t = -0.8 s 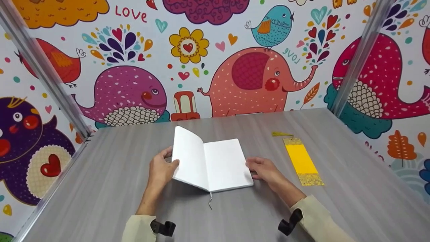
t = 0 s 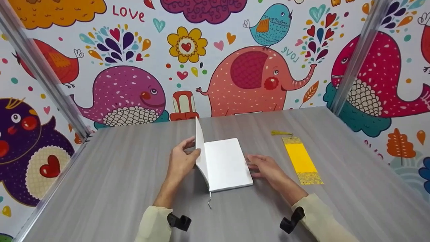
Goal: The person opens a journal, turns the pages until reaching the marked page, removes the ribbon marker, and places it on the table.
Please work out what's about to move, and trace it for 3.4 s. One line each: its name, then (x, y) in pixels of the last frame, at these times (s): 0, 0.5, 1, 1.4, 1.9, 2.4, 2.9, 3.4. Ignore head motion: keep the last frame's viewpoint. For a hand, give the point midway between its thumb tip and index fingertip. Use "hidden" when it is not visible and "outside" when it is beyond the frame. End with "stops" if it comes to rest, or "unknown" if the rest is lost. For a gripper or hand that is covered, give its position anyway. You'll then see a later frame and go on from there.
left hand: (197, 146) (218, 145) (234, 149) (242, 155) (232, 171) (224, 178) stops
right hand: (247, 159) (246, 156) (244, 156) (244, 158) (245, 163) (246, 167) (246, 172) (244, 173)

